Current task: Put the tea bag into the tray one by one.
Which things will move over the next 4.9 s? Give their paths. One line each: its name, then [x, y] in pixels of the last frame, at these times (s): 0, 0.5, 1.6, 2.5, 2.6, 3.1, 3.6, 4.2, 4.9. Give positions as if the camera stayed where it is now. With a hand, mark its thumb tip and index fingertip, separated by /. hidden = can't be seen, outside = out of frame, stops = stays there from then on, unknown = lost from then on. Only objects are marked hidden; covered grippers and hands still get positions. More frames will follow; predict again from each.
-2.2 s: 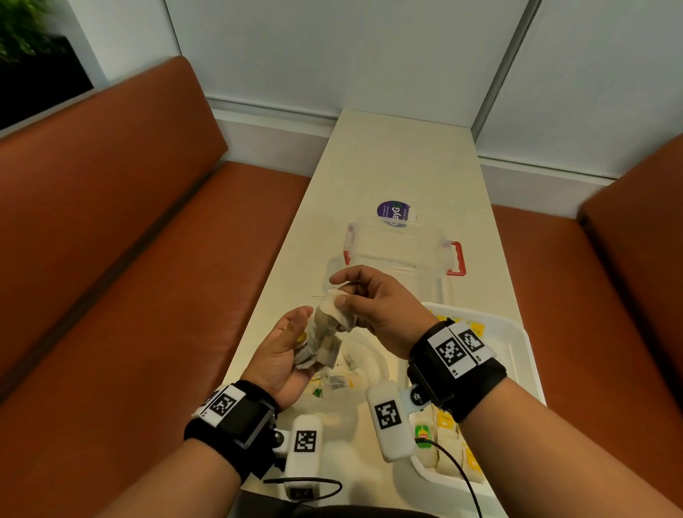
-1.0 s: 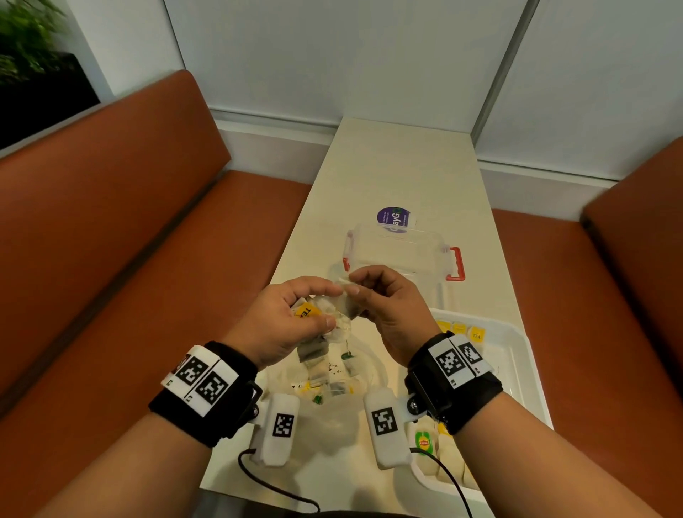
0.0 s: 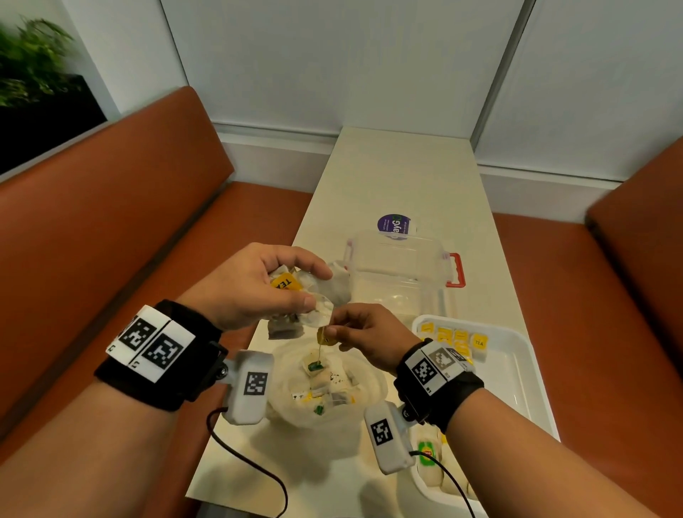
bunch of tea bags: [295, 304] [286, 334] [313, 337] [325, 348] [325, 349] [336, 351] [333, 349] [322, 316] [304, 359]
tea bag with yellow tag: [333, 286] [342, 294] [358, 321] [485, 356] [483, 355] stops
tea bag with green tag: hidden hidden hidden hidden hidden hidden hidden [348, 326] [310, 334]
left hand: [316, 306]/[330, 278] [315, 337]/[326, 311] [337, 341]/[353, 314] [356, 351]/[361, 327] [356, 351]/[359, 328] [362, 356]/[361, 333] [355, 350]/[361, 329] [344, 313]/[354, 291] [310, 335]/[313, 321]
right hand: [325, 329]/[322, 329] [349, 288]/[350, 279] [365, 316]/[363, 312] [494, 356]/[491, 356] [491, 355]/[489, 355] [487, 354]/[486, 350] [493, 355]/[497, 340] [348, 380]/[336, 334] [349, 279]/[334, 293]

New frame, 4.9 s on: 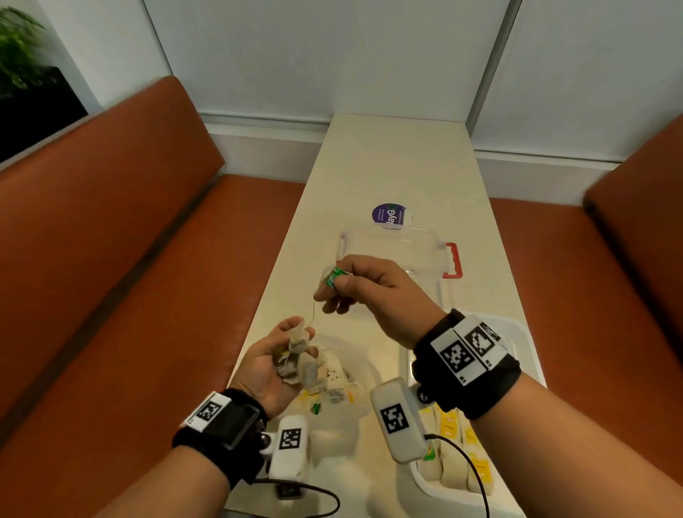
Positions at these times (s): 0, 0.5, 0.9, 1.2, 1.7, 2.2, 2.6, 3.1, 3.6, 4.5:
bunch of tea bags: [296, 362] [305, 361] [289, 331] [320, 350] [327, 344] [308, 351] [343, 370] [348, 385] [338, 384] [338, 381]
tea bag with green tag: [300, 337] [304, 306] [323, 320] [356, 335] [360, 314] [337, 321] [381, 338] [490, 341] [483, 353] [480, 353]
left hand: [300, 338]/[304, 321] [306, 316]/[320, 329] [316, 316]/[320, 292] [353, 325]/[368, 317] [348, 302]/[364, 319] [336, 314]/[343, 330] [371, 324]/[375, 347] [373, 343]/[387, 350] [358, 347]/[371, 351] [358, 348]/[368, 351]
right hand: [338, 280]/[323, 294] [325, 239]/[309, 254] [352, 243]/[336, 256] [373, 259]/[361, 272] [363, 299]/[362, 300] [340, 315]/[350, 304] [382, 331]/[380, 326] [493, 339]/[489, 335] [491, 351]/[489, 350] [486, 352]/[487, 349]

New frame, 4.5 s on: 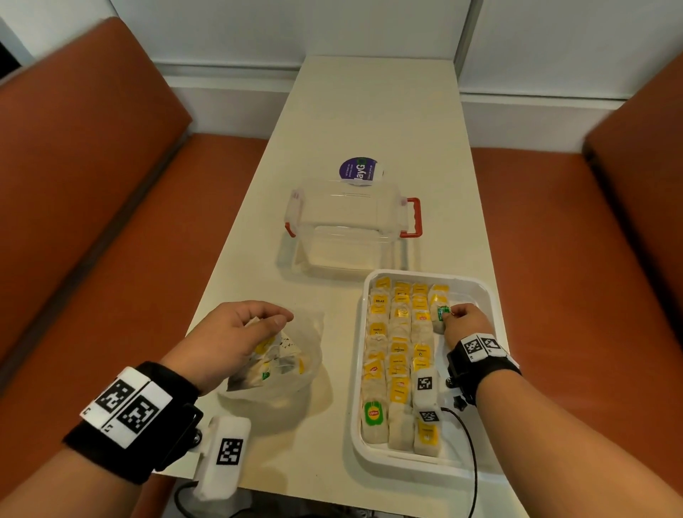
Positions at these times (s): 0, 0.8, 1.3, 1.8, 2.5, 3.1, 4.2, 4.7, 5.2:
bunch of tea bags: [257, 355] [252, 315] [240, 316] [258, 302] [256, 290] [274, 290] [258, 332] [259, 337] [219, 328]
tea bag with yellow tag: hidden hidden [268, 300] [289, 282] [298, 314] [311, 308] [442, 327] [441, 322] [442, 321]
left hand: [282, 318]/[295, 321] [242, 266]/[268, 277] [242, 276]/[243, 281] [287, 274]/[287, 282] [297, 288]/[301, 293] [310, 288]/[302, 274] [291, 330]/[285, 322] [293, 334]/[286, 328] [212, 271]/[229, 295]
right hand: [448, 314]/[449, 311] [249, 325]/[275, 317] [281, 303]/[285, 308] [294, 292]/[298, 284] [299, 298]/[292, 285] [324, 302]/[322, 294] [446, 322]/[447, 318] [448, 319]/[446, 307] [433, 301]/[442, 285]

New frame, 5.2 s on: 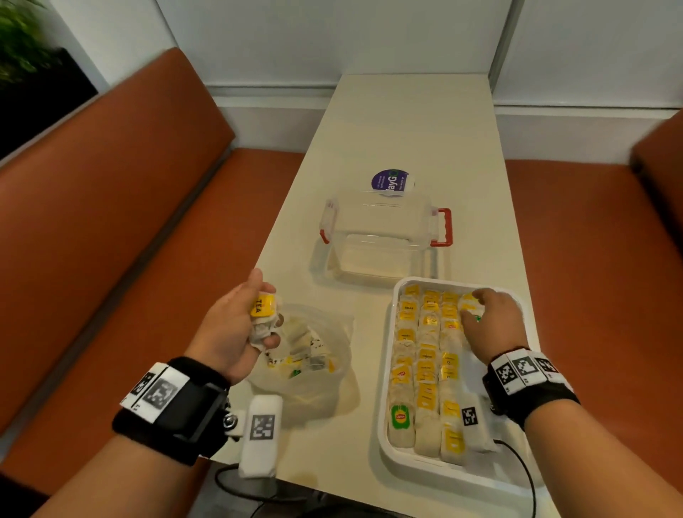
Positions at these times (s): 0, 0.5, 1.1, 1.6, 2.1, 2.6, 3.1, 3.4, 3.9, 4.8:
bunch of tea bags: [263, 320] [278, 323] [254, 335] [249, 305] [318, 317] [318, 318] [310, 322] [307, 324] stops
tea bag with yellow tag: [263, 308] [273, 311] [246, 306] [278, 289] [405, 299] [476, 345] [473, 348] [474, 349] hidden hidden
left hand: [259, 269]/[272, 291] [250, 274]/[287, 291] [236, 276]/[268, 297] [278, 300]/[279, 301] [347, 313]/[346, 306] [343, 313]/[344, 312] [335, 319]/[336, 316] [332, 319]/[333, 319] [279, 278]/[321, 303] [305, 282]/[326, 293]
right hand: [463, 310]/[473, 294] [270, 300]/[291, 300] [251, 294]/[255, 297] [277, 293]/[275, 287] [412, 303]/[406, 305] [482, 346]/[483, 354] [476, 351]/[483, 351] [475, 354]/[489, 349] [370, 304]/[371, 302] [308, 289]/[316, 287]

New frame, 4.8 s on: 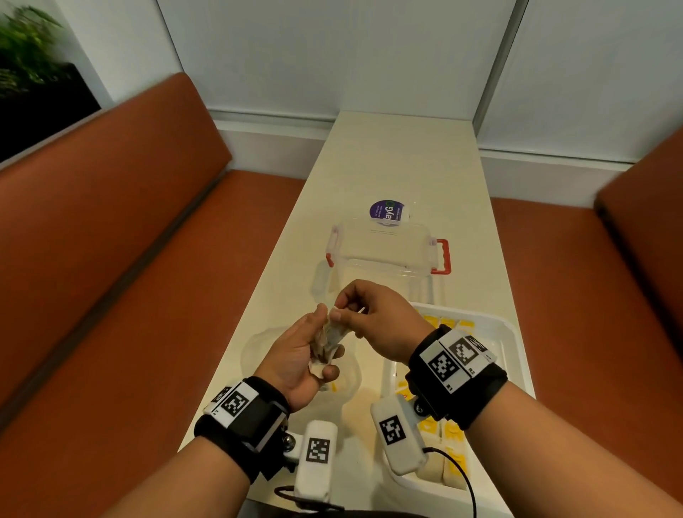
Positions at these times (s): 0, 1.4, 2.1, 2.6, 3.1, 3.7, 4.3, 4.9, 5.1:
bunch of tea bags: [323, 348] [321, 359] [339, 329] [335, 313] [346, 323] [325, 349] stops
tea bag with yellow tag: [333, 331] [373, 286] [360, 317] [364, 302] [391, 301] [472, 378] stops
left hand: [324, 302]/[339, 314] [333, 329]/[331, 335] [353, 293]/[353, 301] [361, 306]/[359, 307] [371, 308]/[366, 306] [347, 325]/[345, 328] stops
right hand: [329, 309]/[336, 308] [377, 265]/[373, 258] [355, 307]/[355, 283] [364, 297]/[364, 278] [397, 302]/[392, 304] [476, 379]/[480, 385] [473, 390]/[485, 396] [463, 387]/[478, 387] [460, 390]/[478, 383]

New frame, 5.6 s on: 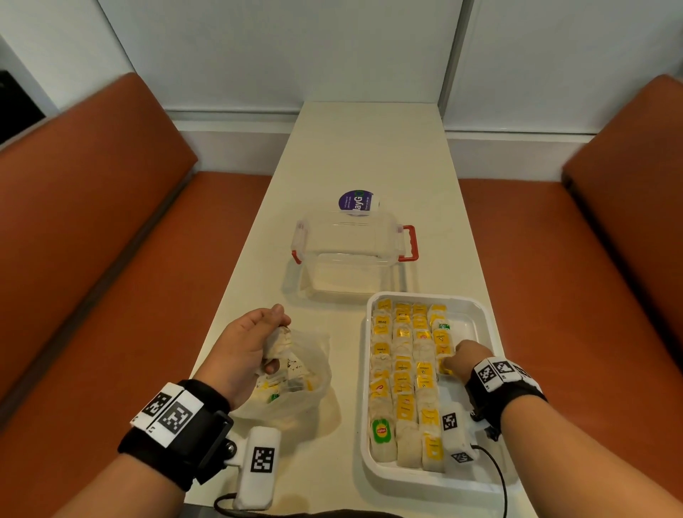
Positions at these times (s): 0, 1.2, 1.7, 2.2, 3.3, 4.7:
bunch of tea bags: [276, 343] [282, 354] [285, 319] hidden hidden [295, 355]
tea bag with yellow tag: hidden [295, 322] [302, 311] [336, 309] [450, 382] hidden
left hand: [281, 306]/[289, 323] [288, 313]/[295, 323] [312, 309]/[311, 302] [338, 311]/[344, 314] [317, 341]/[315, 341] [287, 333]/[310, 333]
right hand: [447, 363]/[455, 365] [299, 305]/[301, 309] [297, 296]/[305, 304] [333, 292]/[332, 296] [451, 372]/[445, 372] [296, 371]/[280, 341]

